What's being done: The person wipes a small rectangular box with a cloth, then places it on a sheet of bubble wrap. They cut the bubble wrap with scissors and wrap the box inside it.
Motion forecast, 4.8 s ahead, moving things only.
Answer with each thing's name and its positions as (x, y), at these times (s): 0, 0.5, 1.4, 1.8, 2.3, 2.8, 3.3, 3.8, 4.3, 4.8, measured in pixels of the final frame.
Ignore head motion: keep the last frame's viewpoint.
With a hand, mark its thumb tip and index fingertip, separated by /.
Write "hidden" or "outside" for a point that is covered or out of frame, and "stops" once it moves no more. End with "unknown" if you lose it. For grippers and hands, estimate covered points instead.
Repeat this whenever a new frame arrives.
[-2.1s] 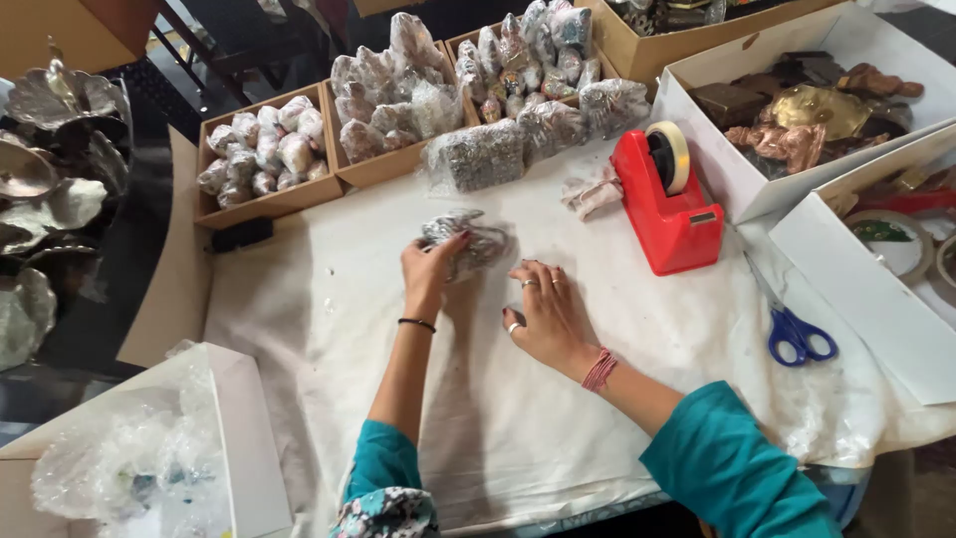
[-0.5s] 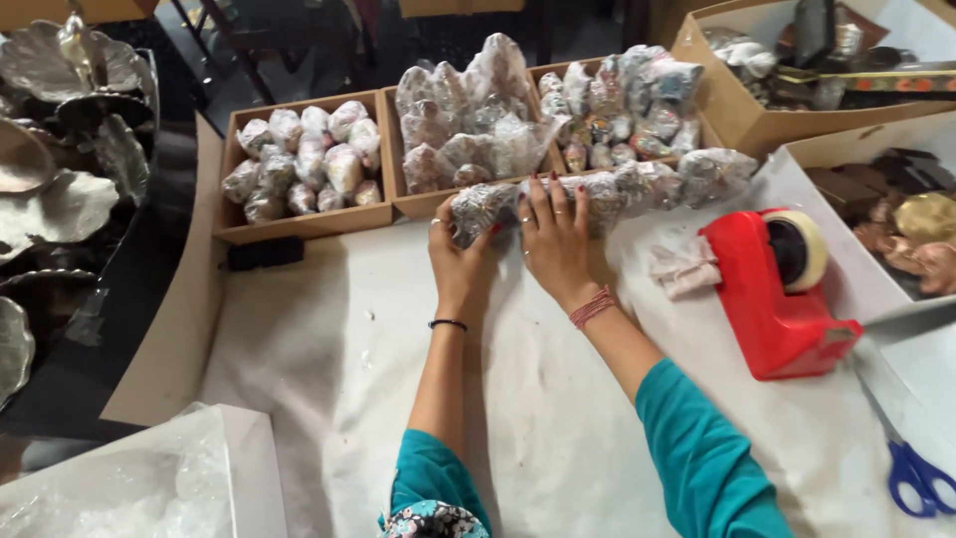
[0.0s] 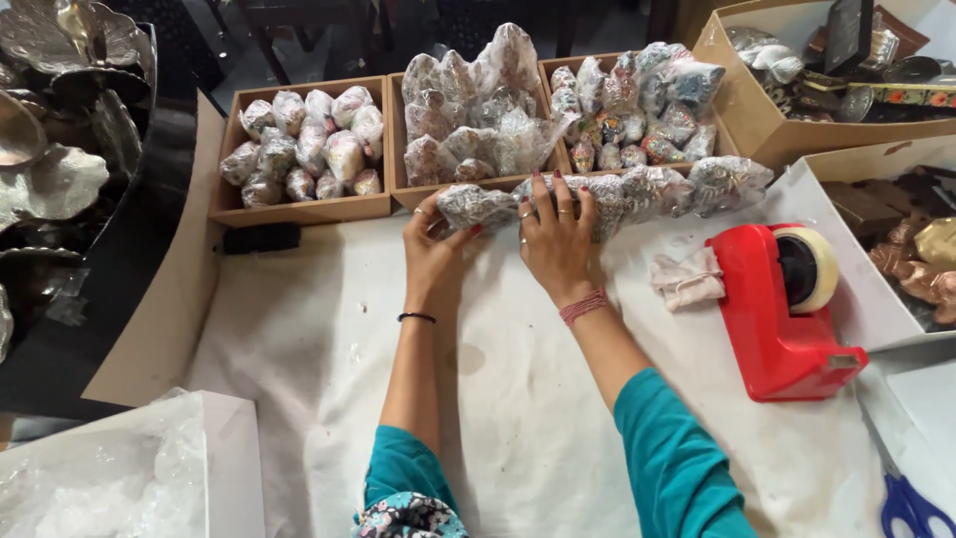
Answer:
small bubble-wrapped figurine: (474, 206) (484, 203) (482, 202) (482, 200) (507, 199) stops
left hand: (476, 227)/(456, 189) (479, 224)/(461, 187) (479, 233)/(460, 208) (467, 225)/(458, 210) (481, 235)/(467, 209) (521, 276)/(489, 252) (627, 326)/(611, 304) (620, 319)/(638, 334) (605, 322)/(623, 340) (601, 317)/(619, 334)
right hand: (528, 220)/(527, 206) (520, 228)/(524, 194) (512, 230)/(518, 189) (518, 228)/(512, 194) (526, 270)/(533, 249) (550, 333)/(553, 289) (730, 267)/(719, 252) outside (921, 109)/(914, 105) (799, 118)/(823, 101)

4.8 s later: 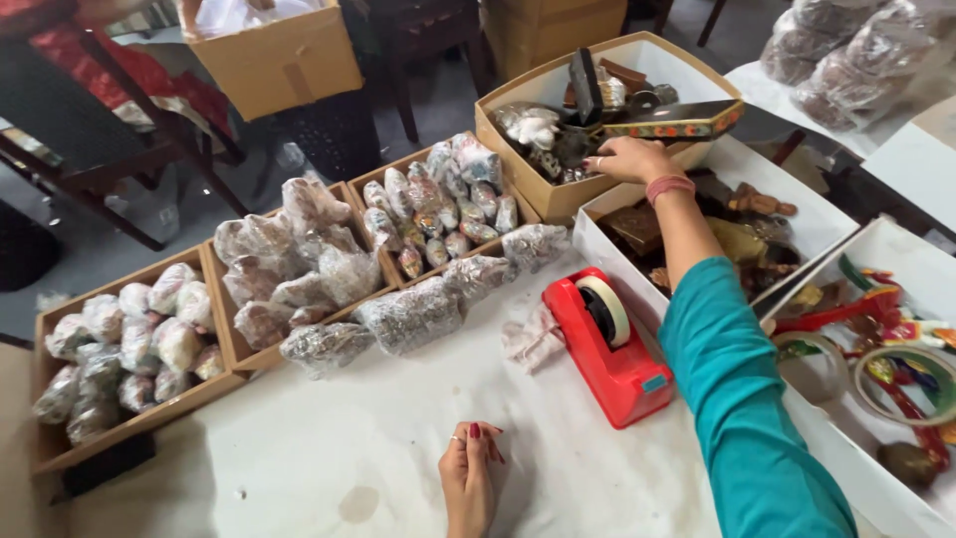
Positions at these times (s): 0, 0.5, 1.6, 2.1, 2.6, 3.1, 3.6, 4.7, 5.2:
small engraved rectangular metal box: (633, 227) (645, 234) (460, 505) (442, 517) (433, 521) outside outside (427, 511) (418, 518)
small pale pink cloth: (532, 338) (532, 338) (532, 338) (532, 338) (532, 338) (532, 338) (532, 338) outside (433, 500)
left hand: (473, 429)/(498, 437) (483, 430)/(506, 441) (462, 531)/(417, 493) outside/(398, 488) outside/(378, 486) outside/(399, 513) outside/(412, 526) outside/(380, 505) (450, 537)/(370, 485)
right hand: (591, 168)/(606, 146) (651, 267)/(655, 217) (485, 519)/(457, 480) (457, 489)/(438, 472) (462, 527)/(433, 502) outside/(436, 516) (461, 529)/(440, 508) outside (446, 520)/(437, 507)

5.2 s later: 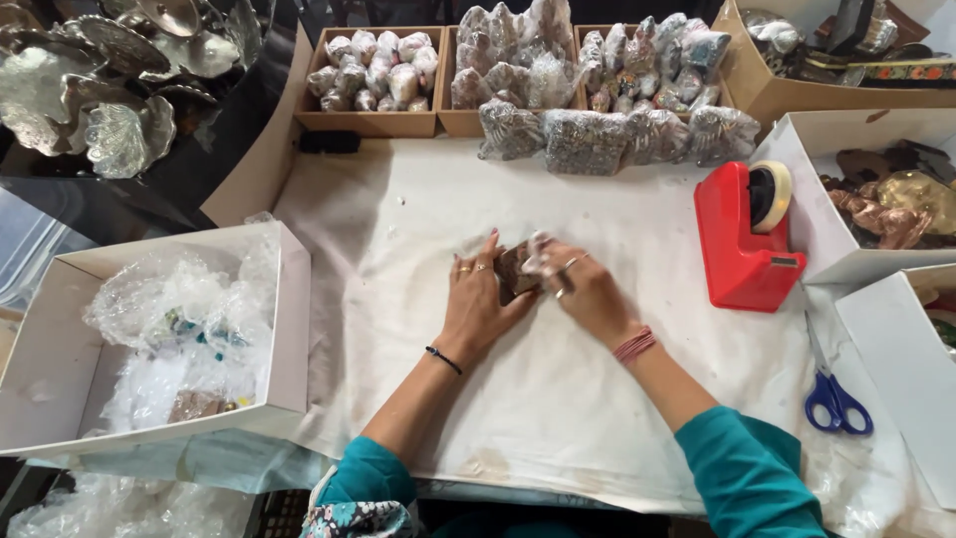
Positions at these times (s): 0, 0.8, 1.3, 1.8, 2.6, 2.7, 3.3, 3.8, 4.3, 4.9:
small pale pink cloth: (539, 257) (516, 263) (550, 246) (542, 241) (542, 244) (548, 246) (510, 270) (508, 269) (513, 268) (559, 248)
left hand: (534, 298)/(494, 233) (524, 300)/(495, 250) (529, 298)/(491, 255) (522, 299)/(492, 249) (524, 292)/(505, 252) (526, 296)/(509, 254) (523, 294)/(504, 244) (520, 299)/(514, 256) (522, 299)/(516, 260) (526, 295)/(516, 265)
right hand: (541, 278)/(540, 264) (533, 299)/(506, 281) (545, 280)/(527, 266) (537, 284)/(519, 253) (553, 282)/(531, 268) (558, 268)/(542, 237) (547, 287)/(514, 273) (529, 293)/(506, 273) (538, 289)/(513, 273) (561, 269)/(553, 257)

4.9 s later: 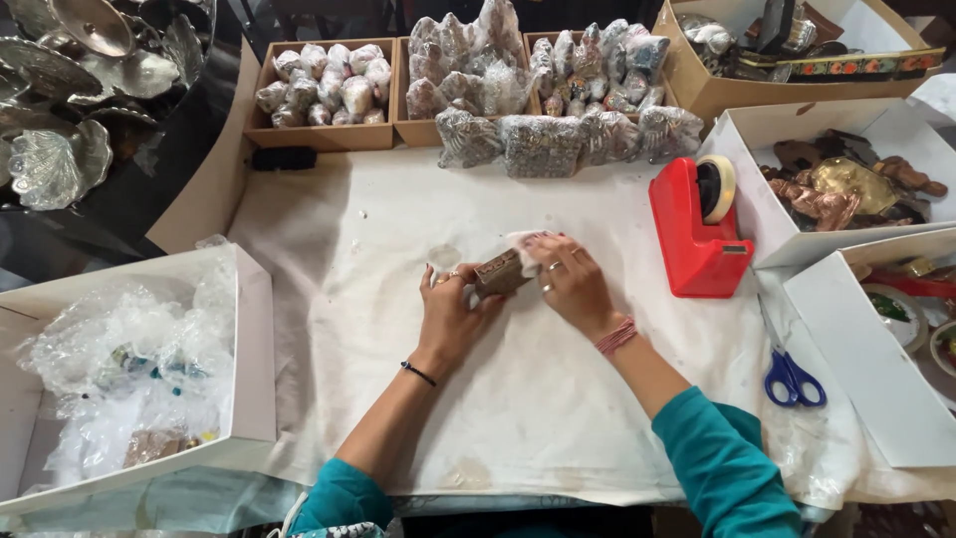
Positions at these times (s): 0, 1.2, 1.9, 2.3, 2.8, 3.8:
small engraved rectangular metal box: (502, 272) (509, 265) (502, 272) (498, 271) (483, 263) (495, 282)
small pale pink cloth: (529, 250) (489, 277) (526, 252) stops
left hand: (501, 299)/(489, 269) (501, 304)/(492, 274) (505, 302)/(491, 270) (496, 296)/(487, 263) (481, 280)/(473, 260) (491, 289)/(483, 261)
right hand: (533, 270)/(524, 259) (508, 290)/(486, 273) (523, 277)/(524, 254) (528, 269)/(518, 249) (530, 263)/(528, 237) (535, 257)/(528, 239)

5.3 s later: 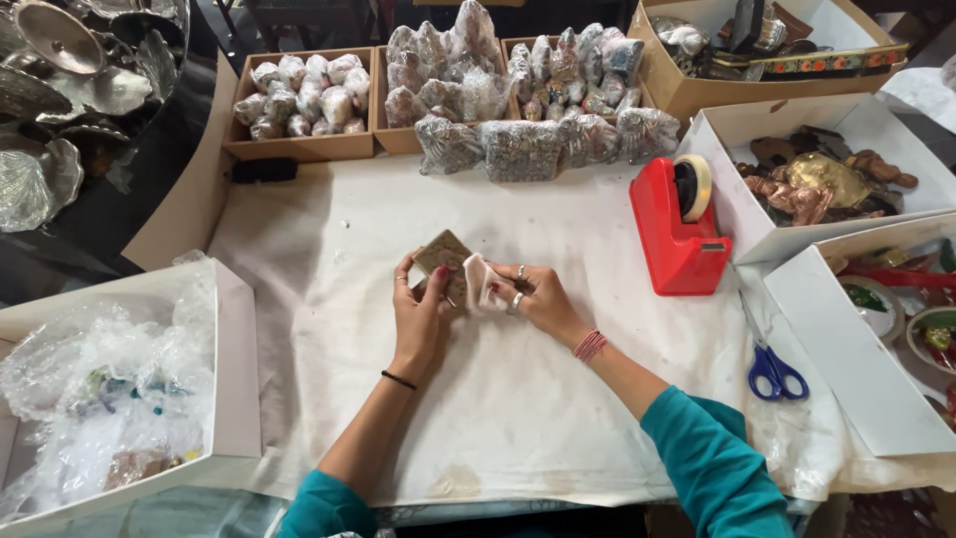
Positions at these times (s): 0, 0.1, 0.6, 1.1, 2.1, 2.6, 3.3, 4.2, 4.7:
small engraved rectangular metal box: (447, 265) (463, 276) (467, 277) (490, 291) (455, 298) (454, 302) (457, 301) (465, 278) (470, 286)
small pale pink cloth: (480, 282) (490, 276) (501, 289) (502, 275) (454, 272) (459, 271) (461, 270) (504, 258) (494, 255)
left hand: (439, 272)/(424, 250) (461, 283)/(447, 255) (457, 283)/(442, 252) (475, 296)/(464, 260) (437, 280)/(459, 273) (440, 280)/(459, 276) (441, 280)/(462, 279) (454, 283)/(438, 267) (459, 280)/(450, 272)
right hand: (498, 283)/(488, 266) (501, 277)/(494, 264) (503, 274)/(499, 281) (505, 270)/(500, 262) (467, 322)/(452, 296) (466, 342)/(463, 272) (478, 316)/(467, 292) (499, 278)/(502, 253) (496, 291)/(494, 237)

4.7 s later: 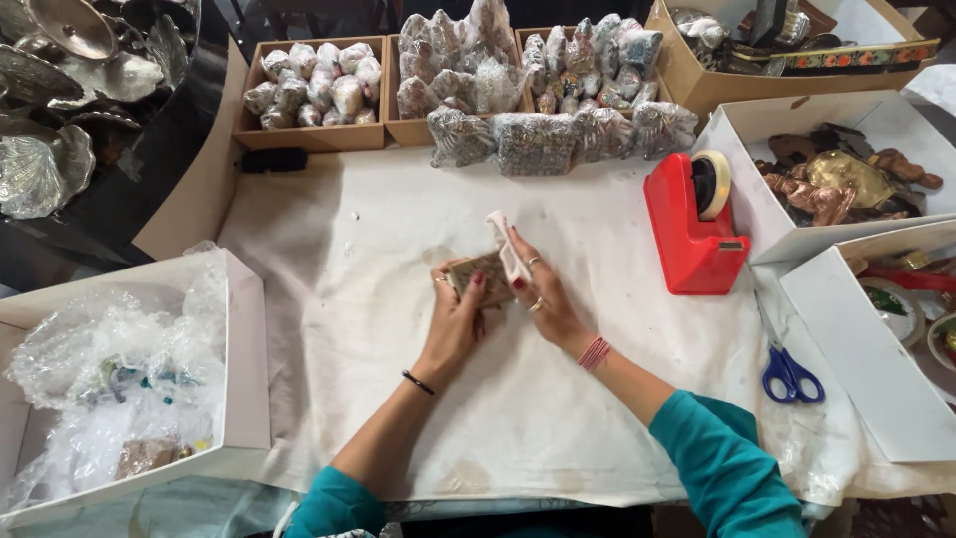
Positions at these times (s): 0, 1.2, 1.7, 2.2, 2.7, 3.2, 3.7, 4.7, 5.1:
small engraved rectangular metal box: (481, 279) (478, 272) (486, 281) (484, 287) (481, 274) (472, 276) (468, 261) (455, 268) (447, 264)
small pale pink cloth: (508, 250) (505, 251) (503, 245) (497, 242) (501, 248) (500, 248) (501, 277) (484, 286) (478, 303)
left hand: (471, 273)/(461, 265) (452, 269)/(441, 256) (467, 275)/(458, 263) (479, 282)/(469, 269) (461, 269)/(466, 264) (445, 266)/(443, 249) (451, 272)/(461, 257) (437, 265)/(458, 258) (431, 265)/(436, 252)
right hand: (509, 285)/(508, 231) (501, 303)/(502, 234) (499, 300)/(510, 230) (502, 293)/(506, 231) (505, 278)/(511, 237) (514, 269)/(514, 248) (507, 301)/(500, 284) (500, 298)/(483, 275) (482, 315)/(479, 256)

